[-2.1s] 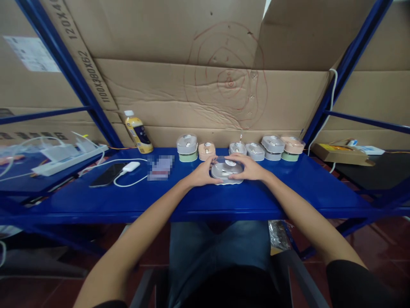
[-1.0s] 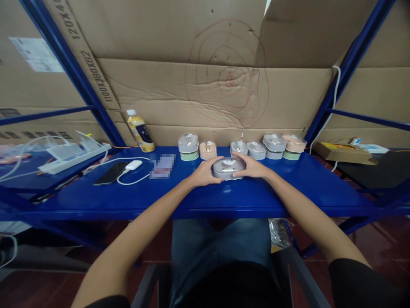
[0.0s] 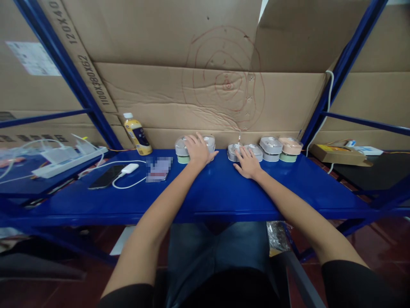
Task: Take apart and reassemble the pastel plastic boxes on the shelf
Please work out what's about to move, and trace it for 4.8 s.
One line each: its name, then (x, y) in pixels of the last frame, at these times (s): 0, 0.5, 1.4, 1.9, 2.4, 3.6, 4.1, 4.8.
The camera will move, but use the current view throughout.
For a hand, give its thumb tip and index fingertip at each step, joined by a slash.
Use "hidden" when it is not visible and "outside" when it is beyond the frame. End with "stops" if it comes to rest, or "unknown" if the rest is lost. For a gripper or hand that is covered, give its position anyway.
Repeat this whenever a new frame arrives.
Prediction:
grey plastic box with clear lid: (182, 146) (187, 144) stops
green plastic box with clear lid: (183, 159) (187, 159) (194, 158) (192, 158) stops
grey plastic box with clear lid: (234, 151) (234, 151) (236, 152) (234, 163) (225, 176) (210, 159) (225, 174) (225, 177)
left hand: (218, 151)/(197, 134) (206, 155)/(187, 139) (207, 156)/(190, 137) (212, 156)/(206, 139) (221, 189)/(222, 157) (210, 165)/(209, 163) (227, 186)/(225, 162) (227, 192)/(219, 155)
right hand: (234, 164)/(235, 151) (230, 164)/(229, 149) (216, 150)/(222, 140) (227, 161)/(234, 155) (225, 188)/(218, 162) (245, 150)/(243, 148) (226, 178)/(219, 156) (225, 189)/(216, 166)

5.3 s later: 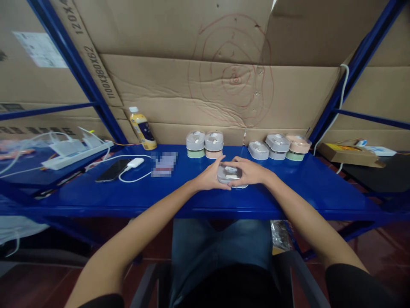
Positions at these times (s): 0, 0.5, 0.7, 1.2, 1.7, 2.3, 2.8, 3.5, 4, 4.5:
grey plastic box with clear lid: (231, 174) (233, 171) (237, 165) (228, 149) stops
grey plastic box with clear lid: (259, 150) (259, 150) (259, 150) (259, 150) (255, 153) (230, 172) stops
left hand: (231, 190)/(226, 154) (225, 177)/(220, 155) (220, 167)/(219, 157) (218, 166)/(218, 169) (218, 167)/(217, 170) (228, 189)/(226, 156) (228, 180)/(231, 172) (229, 180)/(229, 166) (230, 185)/(225, 156) (229, 185)/(224, 156)
right hand: (229, 186)/(220, 164) (240, 189)/(230, 162) (242, 178)/(238, 157) (229, 155)/(234, 142) (248, 157)/(255, 151) (227, 184)/(223, 159) (246, 156)/(247, 148) (243, 156)/(241, 147) (229, 181)/(222, 162) (232, 183)/(224, 161)

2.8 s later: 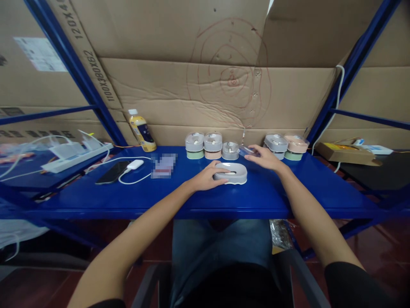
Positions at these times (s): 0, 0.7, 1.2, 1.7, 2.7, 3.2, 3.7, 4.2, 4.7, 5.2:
grey plastic box with clear lid: (231, 173) (231, 172) (229, 172) (229, 173) (230, 142) stops
grey plastic box with clear lid: (276, 143) (276, 143) (276, 143) (276, 143) (276, 143) (276, 143) (272, 143) (243, 152) (229, 173) (230, 173)
left hand: (227, 181)/(230, 173) (228, 181)/(228, 167) (229, 185)/(224, 157) (228, 185)/(223, 157) (215, 162)/(210, 150) (214, 162)/(210, 152) (214, 163)/(211, 155) (221, 169)/(216, 154) (225, 186)/(224, 159) (226, 183)/(229, 172)
right hand: (245, 156)/(246, 149) (242, 157)/(240, 148) (228, 182)/(221, 163) (231, 183)/(223, 162) (225, 144)/(239, 137) (241, 135)/(249, 135) (266, 148)/(274, 138) (248, 157)/(246, 145) (233, 185)/(225, 159) (247, 151)/(246, 145)

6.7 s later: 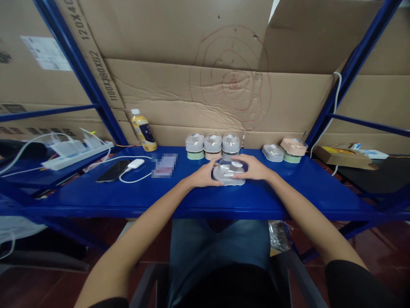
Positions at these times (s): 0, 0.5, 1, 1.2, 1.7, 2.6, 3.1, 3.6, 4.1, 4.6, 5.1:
grey plastic box with clear lid: (229, 173) (229, 173) (230, 173) (243, 170) (247, 153) stops
grey plastic box with clear lid: (274, 152) (274, 152) (274, 152) (274, 152) (274, 152) (271, 162) (230, 177) (228, 170) (229, 168) (231, 173) (232, 173)
left hand: (224, 186)/(223, 159) (225, 187)/(224, 159) (223, 183)/(222, 159) (219, 174)/(219, 160) (220, 173)/(219, 163) (221, 174)/(219, 163) (226, 187)/(226, 159) (224, 173)/(224, 173) (221, 172)/(222, 172) (227, 187)/(223, 156) (227, 189)/(224, 152)
right hand: (232, 178)/(229, 159) (228, 184)/(224, 163) (235, 189)/(228, 162) (251, 183)/(246, 162) (249, 160)/(253, 151) (265, 169)/(273, 157) (235, 176)/(232, 160) (247, 157)/(249, 156) (246, 157)/(247, 149) (235, 180)/(229, 161) (232, 184)/(224, 163)

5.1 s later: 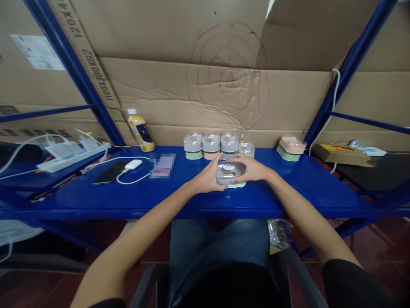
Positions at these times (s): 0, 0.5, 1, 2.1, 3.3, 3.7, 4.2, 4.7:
grey plastic box with clear lid: (231, 173) (232, 174) (231, 177) (272, 160) (263, 152) stops
peach plastic box with clear lid: (293, 145) (293, 145) (293, 145) (293, 145) (281, 130) (229, 173) (231, 176) (229, 168)
left hand: (226, 188)/(223, 152) (226, 190)/(228, 155) (226, 192)/(229, 158) (223, 184)/(225, 168) (224, 179)/(222, 162) (224, 187)/(223, 159) (226, 191)/(226, 158) (223, 177)/(225, 170)
right hand: (231, 183)/(223, 162) (232, 185)/(224, 163) (232, 188)/(223, 165) (263, 159)/(277, 156) (277, 139)/(288, 127) (237, 184)/(229, 162) (233, 178)/(230, 161) (251, 152)/(247, 149)

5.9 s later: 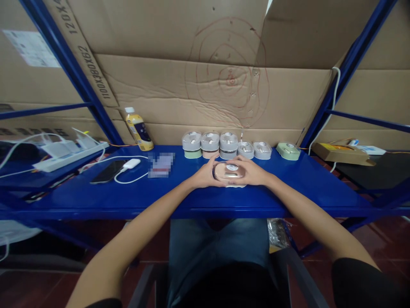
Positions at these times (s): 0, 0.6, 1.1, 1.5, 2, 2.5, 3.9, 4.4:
peach plastic box with clear lid: (230, 173) (230, 174) (235, 176) (277, 176) (248, 139) hidden (247, 141) (247, 141)
green plastic box with clear lid: (288, 151) (288, 151) (288, 151) (288, 151) (288, 151) (288, 151) (229, 174) (228, 173)
left hand: (226, 187)/(222, 152) (226, 189)/(224, 159) (225, 189)/(225, 161) (225, 182)/(224, 162) (225, 181)/(223, 163) (224, 181)/(223, 163) (224, 186)/(225, 160) (225, 185)/(227, 159)
right hand: (229, 184)/(224, 163) (231, 184)/(225, 164) (237, 187)/(233, 165) (279, 188)/(278, 166) (243, 141)/(257, 137) unknown

